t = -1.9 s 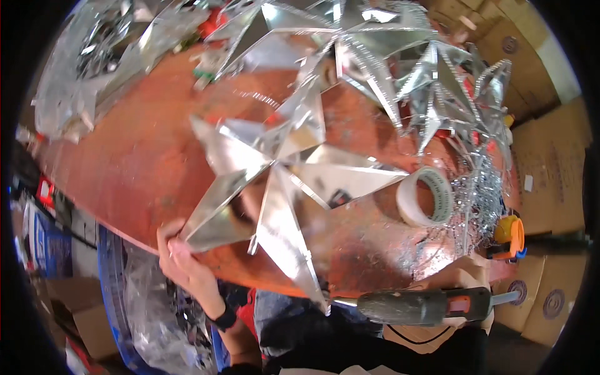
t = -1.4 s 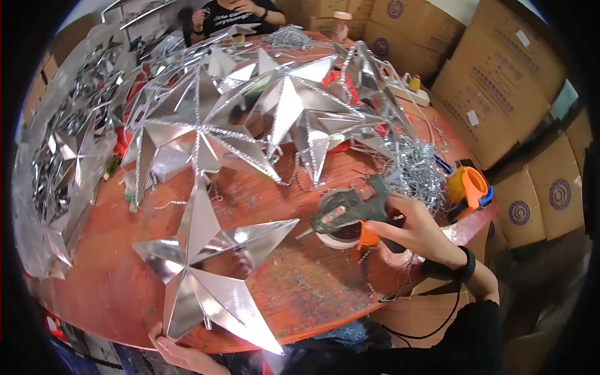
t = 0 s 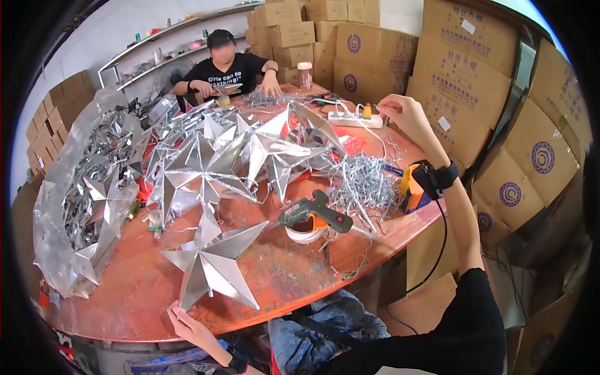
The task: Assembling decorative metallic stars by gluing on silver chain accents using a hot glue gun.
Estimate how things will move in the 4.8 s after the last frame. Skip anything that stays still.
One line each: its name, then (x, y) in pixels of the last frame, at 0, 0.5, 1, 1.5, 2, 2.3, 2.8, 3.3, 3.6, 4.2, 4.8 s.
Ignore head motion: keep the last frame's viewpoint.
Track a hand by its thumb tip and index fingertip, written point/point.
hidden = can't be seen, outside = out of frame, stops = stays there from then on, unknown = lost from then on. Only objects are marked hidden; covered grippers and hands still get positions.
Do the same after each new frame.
silver bead chain strip: (384, 141) (372, 125) (369, 118) (358, 82) (369, 65) hidden hidden hidden (289, 300) (296, 301) hidden
left hand: (173, 307)/(180, 304) (176, 308)/(179, 303) (185, 309)/(189, 305) (182, 313)/(187, 309) (159, 348)/(154, 334) outside (315, 357)/(322, 335) (312, 329)/(317, 326) (300, 304)/(299, 302) (304, 303)/(297, 307) (305, 300)/(302, 297)
right hand: (383, 108)/(381, 106) (368, 95)/(364, 96) (358, 84)/(356, 79) (356, 57)/(352, 52) (366, 38)/(360, 31) (343, 280)/(330, 289) (346, 341)/(312, 348) (319, 310)/(295, 313) (295, 287)/(280, 279) (302, 297)/(288, 288) (316, 290)/(305, 284)

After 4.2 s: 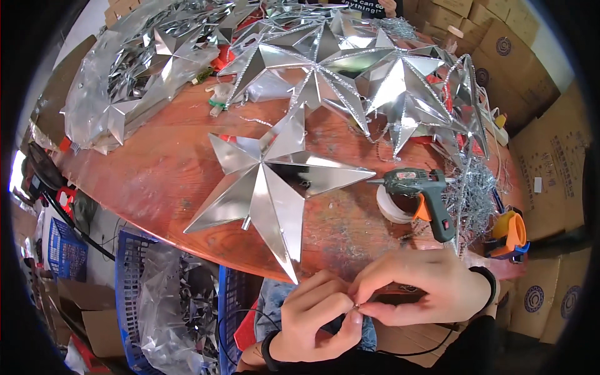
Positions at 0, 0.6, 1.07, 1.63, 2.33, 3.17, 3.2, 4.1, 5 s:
silver bead chain strip: (356, 307) hidden hidden hidden hidden hidden hidden (358, 323) (300, 274)
left hand: (358, 308)/(348, 308) (358, 297)/(357, 292) (356, 311)/(353, 304) (377, 318)/(366, 307) (359, 313)/(354, 309) (346, 313)/(341, 313) (345, 312)/(339, 313) (350, 317)/(349, 312) (300, 330)/(299, 334)
right hand: (370, 312)/(365, 295) (386, 305)/(384, 296) (379, 326)/(379, 312) (384, 327)/(386, 312) (385, 329)/(376, 311) (389, 326)/(371, 315) (388, 326)/(372, 315) (379, 328)/(379, 320) (306, 232)/(287, 217)

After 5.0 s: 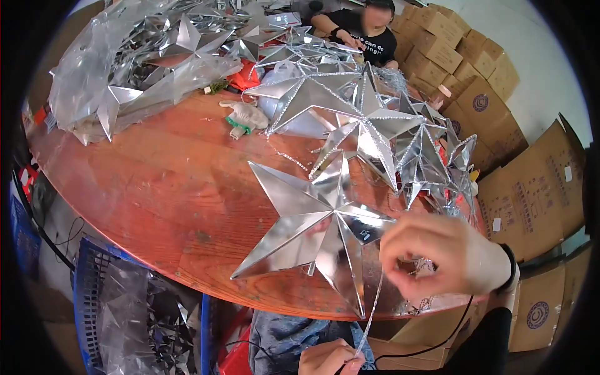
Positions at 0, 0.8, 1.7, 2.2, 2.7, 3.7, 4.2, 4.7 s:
silver bead chain strip: (373, 309) (373, 283) (354, 279) stops
left hand: (356, 357)/(354, 362) (381, 363)/(379, 360) (378, 356)/(378, 353) (371, 355)/(367, 356) (369, 352)/(368, 351) (373, 355)/(370, 355) (373, 355)/(371, 355) (369, 357)/(368, 355)
right hand: (396, 275)/(396, 265) (367, 206)/(364, 198) (345, 218)/(345, 206) (346, 215)/(343, 202) (353, 219)/(348, 209) (355, 224)/(346, 207) (354, 227)/(346, 206) (355, 233)/(343, 210)

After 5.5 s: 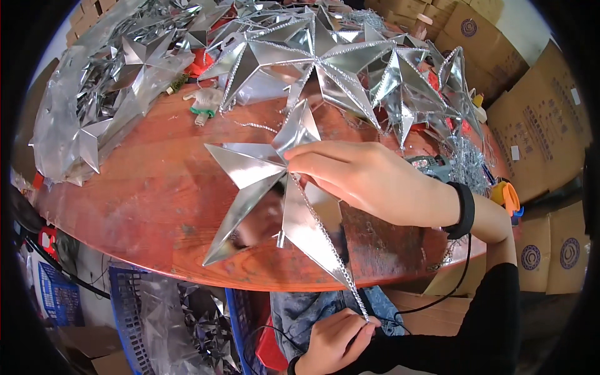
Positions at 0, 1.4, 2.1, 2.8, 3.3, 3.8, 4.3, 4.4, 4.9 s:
large silver metallic star: (280, 179) (280, 179) (292, 172) (284, 170) (291, 159) (291, 172) stops
dark green hot glue gun: (431, 167) (431, 167) (431, 167) (431, 167) (431, 167) (431, 174) (441, 191) (424, 193) (404, 180)
silver bead chain strip: (331, 246) (253, 219) stops
left hand: (368, 323)/(373, 321) (321, 331)/(257, 277) (342, 254)/(298, 252) (310, 257)/(272, 239) (268, 258)/(242, 229) (246, 267)/(226, 229) (191, 216)/(179, 202) (196, 219)/(184, 204) (196, 225)/(185, 208)
right hand: (324, 183)/(300, 168) (476, 203)/(485, 209) (467, 202)/(470, 202) (456, 296)/(459, 291) (479, 208)/(477, 211) (444, 201)/(450, 188) (436, 234)/(436, 192) (411, 237)/(409, 204) (396, 218)/(392, 187)

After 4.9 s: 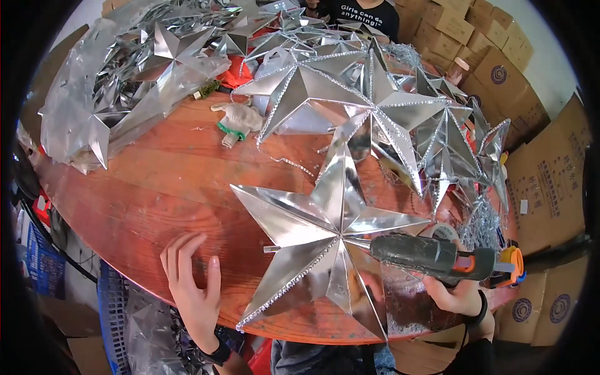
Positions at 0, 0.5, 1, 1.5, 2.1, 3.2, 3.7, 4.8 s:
dark green hot glue gun: (437, 257) (435, 259) (446, 304) (440, 312) (451, 343) (458, 274) (458, 254) (458, 254)
left hand: (212, 261)/(202, 241) (209, 260)/(201, 242) (206, 255)/(201, 242) (200, 253)/(195, 243) (199, 248)/(193, 241) (189, 249)/(178, 237) (189, 244)/(185, 236) (194, 245)/(189, 236)
right hand: (419, 287)/(422, 258) (421, 293)/(421, 257) (433, 313)/(445, 293) (429, 318)/(447, 301) (441, 347)/(449, 330) (453, 294)/(465, 275) (490, 253)/(492, 249) (553, 210)/(549, 207)

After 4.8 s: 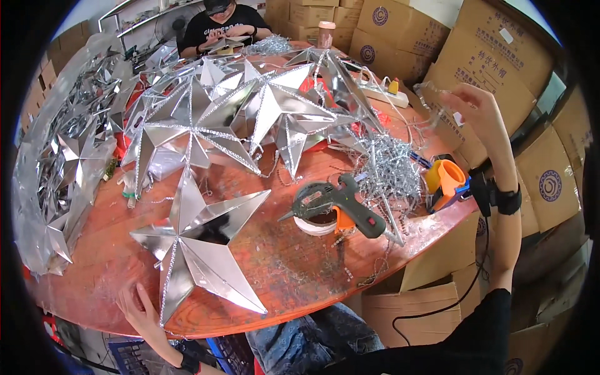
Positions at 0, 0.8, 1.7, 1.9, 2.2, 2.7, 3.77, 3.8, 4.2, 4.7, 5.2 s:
silver bead chain strip: (427, 105) (422, 144) (364, 322) (345, 353) outside outside outside outside hidden hidden hidden
left hand: (137, 288)/(134, 284) (119, 305)/(117, 300) (353, 357)/(343, 350) (353, 372)/(345, 364) outside outside (274, 374)/(273, 364) (271, 369)/(272, 359) unknown
right hand: (447, 100)/(442, 101) (422, 141)/(424, 144) (363, 337)/(356, 336) (370, 334)/(355, 340) (386, 335)/(351, 353) outside outside outside (448, 359)/outside (398, 371)/outside (359, 358)/(326, 364)

